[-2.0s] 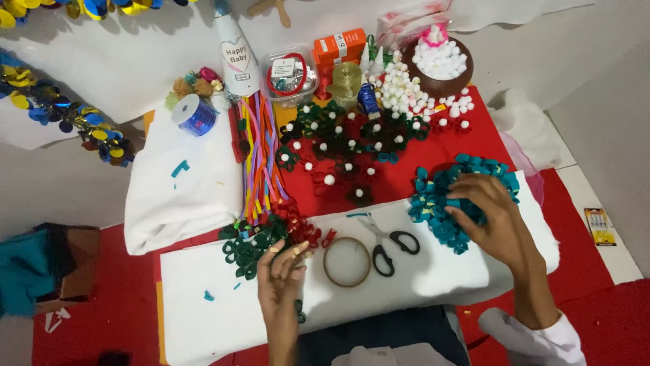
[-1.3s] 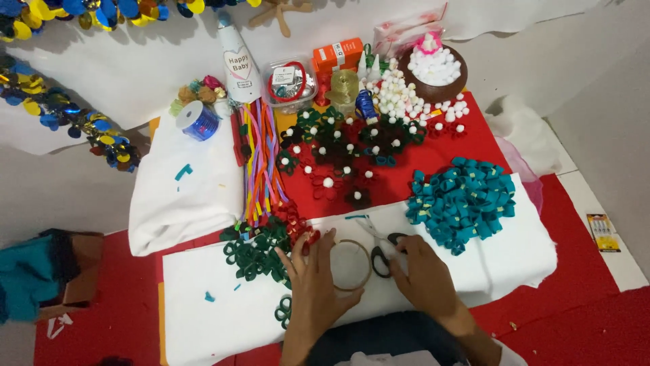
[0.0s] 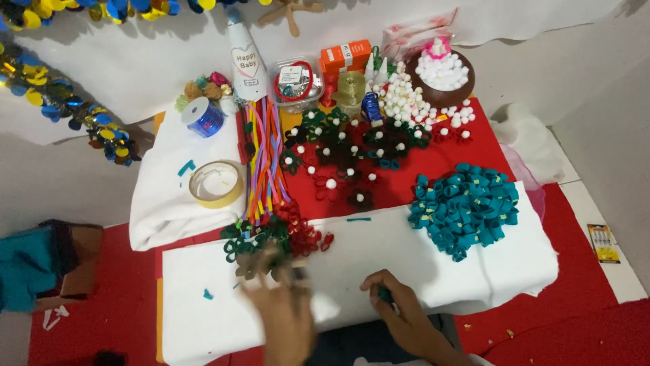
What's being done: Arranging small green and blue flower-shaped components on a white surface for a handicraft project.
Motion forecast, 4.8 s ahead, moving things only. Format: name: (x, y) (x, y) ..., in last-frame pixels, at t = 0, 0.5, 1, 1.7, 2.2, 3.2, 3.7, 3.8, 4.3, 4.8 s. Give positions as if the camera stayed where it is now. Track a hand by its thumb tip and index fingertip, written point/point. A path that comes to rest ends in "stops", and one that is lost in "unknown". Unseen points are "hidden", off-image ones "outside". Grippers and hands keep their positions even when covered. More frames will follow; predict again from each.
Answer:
black-handled scissors: (292, 272) (217, 293) (220, 287) stops
teal felt petal loop: (385, 294) (401, 266) (365, 252) (365, 252) (365, 252) (365, 252) (365, 252) (365, 252) (360, 256) (360, 255)
teal felt petal loop: hidden hidden hidden hidden hidden hidden (389, 249) (381, 258) (368, 253) (369, 253)
left hand: (305, 291)/(297, 258) (230, 271)/(178, 278) (357, 259)/(351, 238) (352, 283)/(341, 258) (355, 286)/(343, 261) (356, 285)/(345, 261) (352, 268)/(358, 243) (354, 265)/(363, 241) (361, 257)/(361, 245) (358, 258)/(360, 244)
right hand: (374, 292)/(363, 291) (398, 268)/(386, 260) (390, 256)/(381, 237) (437, 223)/(435, 214) (443, 222)/(446, 216) (416, 206)/(414, 210) (395, 249)/(393, 245) (387, 261)/(385, 255) (371, 254)/(371, 249) (391, 245)/(385, 239)

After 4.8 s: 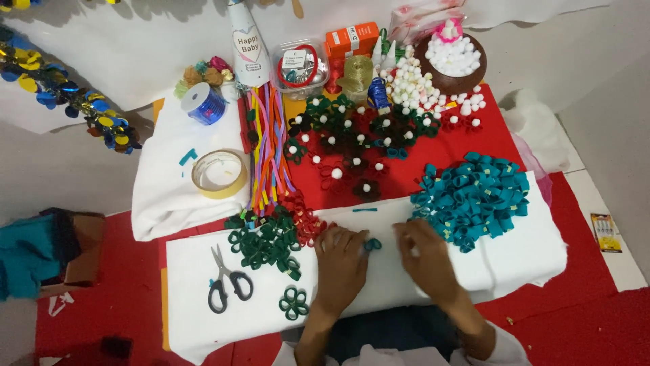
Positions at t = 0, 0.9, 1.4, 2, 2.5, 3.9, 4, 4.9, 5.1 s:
teal felt petal loop: hidden hidden (434, 193) (360, 237) stops
left hand: (364, 249)/(366, 234) (348, 255)/(342, 234) (338, 259)/(332, 238) (357, 259)/(351, 238) (362, 252)/(357, 235) (359, 257)/(347, 236) stops
right hand: (398, 235)/(392, 229) (442, 190)/(446, 174) (439, 198)/(436, 188) (363, 233)/(364, 231) (371, 229)/(365, 235) (386, 230)/(382, 227) (383, 231)/(379, 230) (471, 188)/(457, 181) (450, 203)/(456, 188)

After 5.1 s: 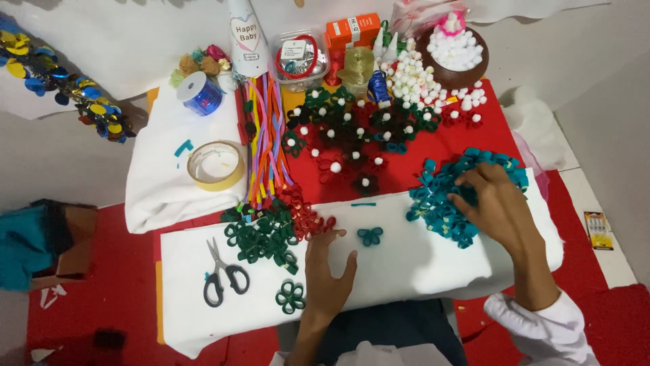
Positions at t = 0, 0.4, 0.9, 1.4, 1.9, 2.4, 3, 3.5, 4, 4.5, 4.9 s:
teal felt petal loop: hidden (473, 182) (388, 215) (369, 223) stops
left hand: (353, 251)/(342, 231) (349, 253)/(339, 232) (356, 253)/(343, 231) (358, 253)/(347, 230) (367, 253)/(359, 228) (364, 247)/(358, 225) (367, 249)/(356, 224) (366, 247)/(356, 225) (366, 246)/(356, 225) (358, 254)/(341, 232) (345, 253)/(323, 234)
right hand: (450, 199)/(456, 183) (477, 180)/(473, 172) (390, 217)/(392, 215) (366, 220)/(371, 221) (366, 221)/(371, 223) (367, 216)/(370, 217) (380, 215)/(374, 219) (379, 223)/(364, 218) (384, 226)/(368, 214) (429, 159)/(419, 147) (470, 59)/(460, 50)

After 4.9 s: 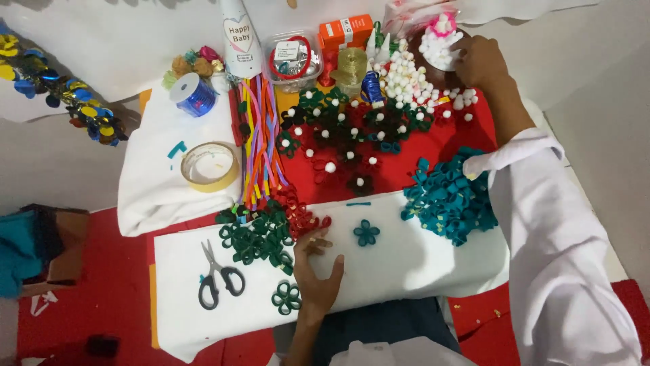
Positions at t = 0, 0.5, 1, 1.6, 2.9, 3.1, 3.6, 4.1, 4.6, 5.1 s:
teal felt petal loop: (362, 241) (362, 241) (362, 241) (362, 241) (370, 235) hidden hidden hidden (437, 145) (437, 145)
teal felt petal loop: (371, 239) (371, 239) (371, 239) (371, 239) (379, 233) hidden hidden hidden (443, 144) (443, 144)
teal felt petal loop: (357, 232) (357, 232) (357, 232) (357, 232) (365, 226) hidden hidden hidden (431, 137) (431, 137)
white pom-pom: hidden (467, 50) (377, 226) (366, 234) (374, 226) (414, 175) (490, 114) (442, 134) stops
right hand: (461, 61)/(452, 52) (467, 48)/(466, 49) (383, 233)/(372, 226) (371, 239)/(364, 220) (370, 238)/(364, 216) (406, 190)/(400, 172) (473, 122)/(482, 106) (431, 148)/(435, 131) (462, 123)/(468, 113) (475, 176)/(465, 171)

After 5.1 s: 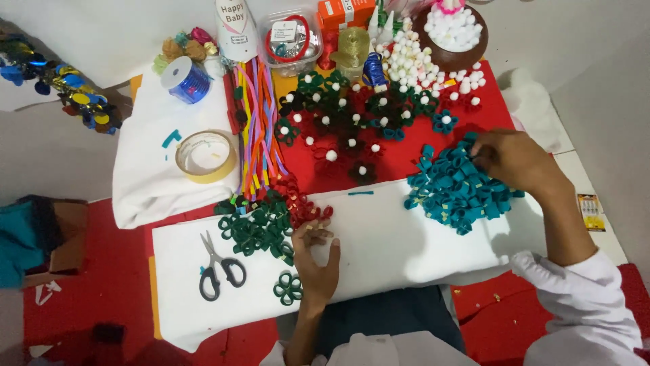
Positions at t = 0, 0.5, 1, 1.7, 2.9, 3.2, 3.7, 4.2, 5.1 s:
teal felt petal loop: hidden hidden (443, 216) (364, 242) stops
left hand: (335, 239)/(316, 222) (335, 240)/(317, 224) (336, 240)/(320, 225) (338, 245)/(330, 228) (354, 243)/(339, 222) (360, 247)/(340, 222) (362, 245)/(360, 229) (362, 246)/(358, 227) (344, 240)/(327, 223)
right hand: (481, 162)/(471, 157) (429, 195)/(428, 193) (439, 224)/(444, 208) (376, 236)/(360, 231) (376, 229)/(363, 228) (376, 228)/(366, 231) (373, 231)/(362, 229) (368, 234)/(366, 232) (472, 174)/(479, 162)

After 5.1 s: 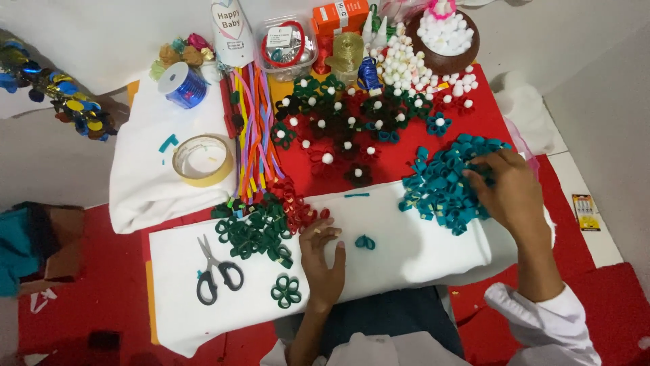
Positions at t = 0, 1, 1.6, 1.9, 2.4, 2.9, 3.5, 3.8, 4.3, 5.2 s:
teal felt petal loop: hidden (445, 181) (354, 228) (356, 234) stops
teal felt petal loop: hidden hidden hidden hidden hidden hidden (446, 176) (389, 213) (369, 225) (365, 221)
right hand: (466, 174)/(472, 162) (459, 185)/(453, 182) (364, 227)/(353, 228) (366, 233)/(356, 233) (369, 229)/(360, 230) (454, 188)/(444, 180) (442, 180)/(446, 173) (392, 220)/(393, 217) (376, 218)/(369, 216) (368, 219)/(366, 216)

